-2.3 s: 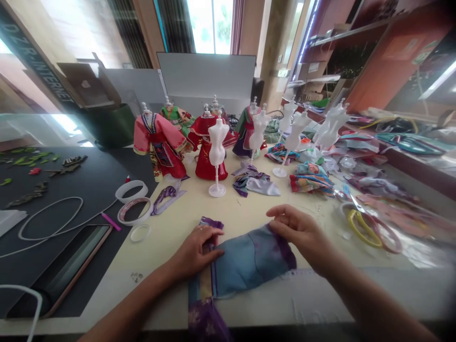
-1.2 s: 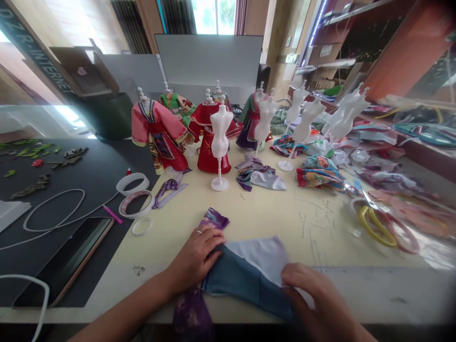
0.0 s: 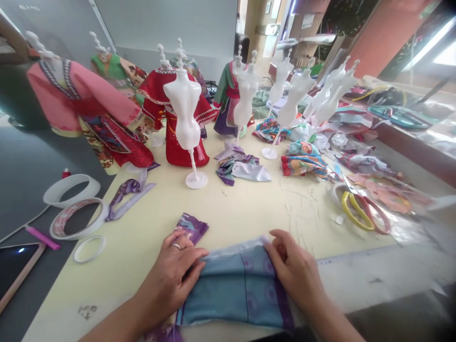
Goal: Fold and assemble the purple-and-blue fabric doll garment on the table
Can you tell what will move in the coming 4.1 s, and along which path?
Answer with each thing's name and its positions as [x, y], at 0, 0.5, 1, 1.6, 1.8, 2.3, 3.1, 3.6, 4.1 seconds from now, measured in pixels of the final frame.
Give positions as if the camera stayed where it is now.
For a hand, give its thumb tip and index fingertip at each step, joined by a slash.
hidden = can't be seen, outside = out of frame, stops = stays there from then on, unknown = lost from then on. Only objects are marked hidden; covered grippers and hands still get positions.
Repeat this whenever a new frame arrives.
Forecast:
left hand: [199, 259]/[208, 256] [200, 258]/[208, 252] [199, 258]/[206, 250] [210, 305]/[217, 305] [206, 314]/[213, 322] [253, 302]/[257, 288] [268, 286]/[268, 264] [268, 287]/[268, 267] [264, 289]/[265, 269]
right hand: [270, 243]/[270, 236] [270, 242]/[271, 235] [270, 241]/[271, 232] [270, 241]/[271, 230] [270, 241]/[271, 230] [270, 241]/[271, 230] [273, 238]/[270, 225] [281, 228]/[278, 224] [276, 270]/[265, 259]

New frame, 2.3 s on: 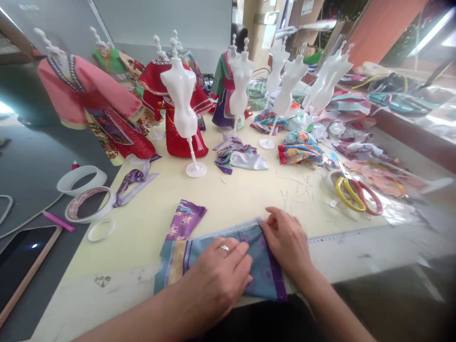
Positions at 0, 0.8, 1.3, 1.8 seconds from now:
left hand: [246, 269]/[251, 259] [261, 259]/[262, 241] [261, 260]/[262, 243] [258, 261]/[259, 245]
right hand: [265, 221]/[265, 212] [268, 219]/[265, 208] [275, 209]/[272, 206] [269, 246]/[260, 237]

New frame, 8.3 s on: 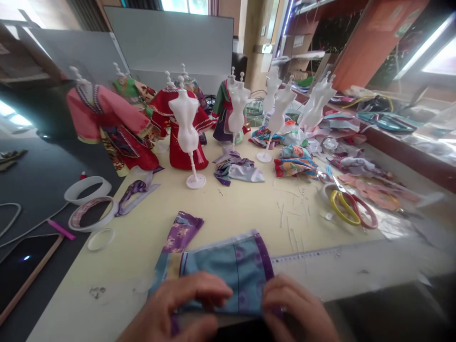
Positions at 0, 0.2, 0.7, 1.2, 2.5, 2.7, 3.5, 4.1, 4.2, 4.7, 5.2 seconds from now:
purple-and-blue fabric doll garment: [212, 277] [217, 276] [220, 276] [222, 275] [223, 273] [224, 273] [228, 275] stops
left hand: [219, 286]/[229, 276] [236, 237]/[240, 236] [249, 226]/[249, 232] [251, 227]/[251, 232] [253, 224]/[253, 230] [255, 227]/[257, 232] [261, 232]/[266, 236] [262, 230]/[270, 231] [262, 230]/[270, 230] [262, 230]/[270, 230] [255, 237]/[269, 234]
right hand: [272, 296]/[264, 298] [273, 273]/[261, 258] [268, 265]/[257, 252] [265, 260]/[256, 248] [267, 260]/[258, 252] [267, 259]/[259, 247] [268, 259]/[259, 251] [267, 260]/[259, 252] [267, 260]/[258, 251] [271, 259]/[262, 248] [271, 247]/[261, 236]

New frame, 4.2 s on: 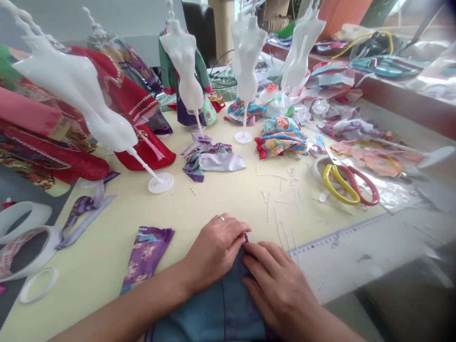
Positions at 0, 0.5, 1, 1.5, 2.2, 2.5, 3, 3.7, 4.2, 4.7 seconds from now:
purple-and-blue fabric doll garment: [199, 309] [201, 310] [199, 306] [192, 307] [189, 312] [189, 313] [190, 312] [189, 312] [189, 313] [193, 312]
left hand: [243, 235]/[252, 233] [241, 236]/[252, 234] [231, 249]/[248, 242] [188, 255]/[194, 255] [178, 268]/[184, 271] [174, 271]/[185, 273] [167, 279]/[185, 276] [157, 286]/[175, 282] [162, 317]/[166, 293] outside/[220, 270]
right hand: [250, 272]/[240, 262] [255, 272]/[242, 259] [253, 256]/[242, 242] [249, 261]/[242, 242] stops

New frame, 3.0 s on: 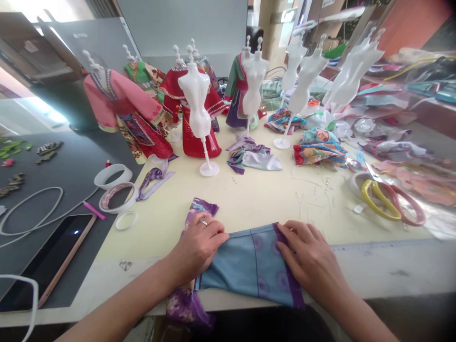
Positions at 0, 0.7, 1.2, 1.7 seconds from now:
left hand: [218, 237]/[229, 239] [210, 239]/[221, 241] [213, 261]/[215, 247] [256, 295]/[259, 241]

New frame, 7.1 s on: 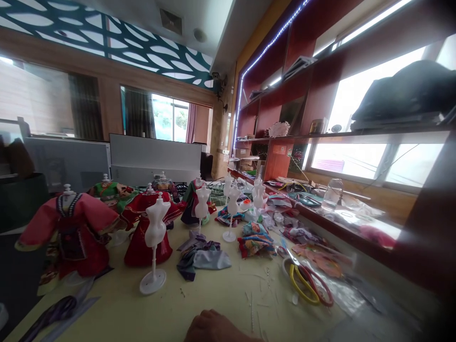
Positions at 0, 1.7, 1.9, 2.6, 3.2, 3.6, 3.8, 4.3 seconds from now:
right hand: outside outside outside [195, 335]/outside [196, 330]/outside [195, 331]/[197, 341] [195, 331]/[197, 341] [203, 323]/[212, 335]

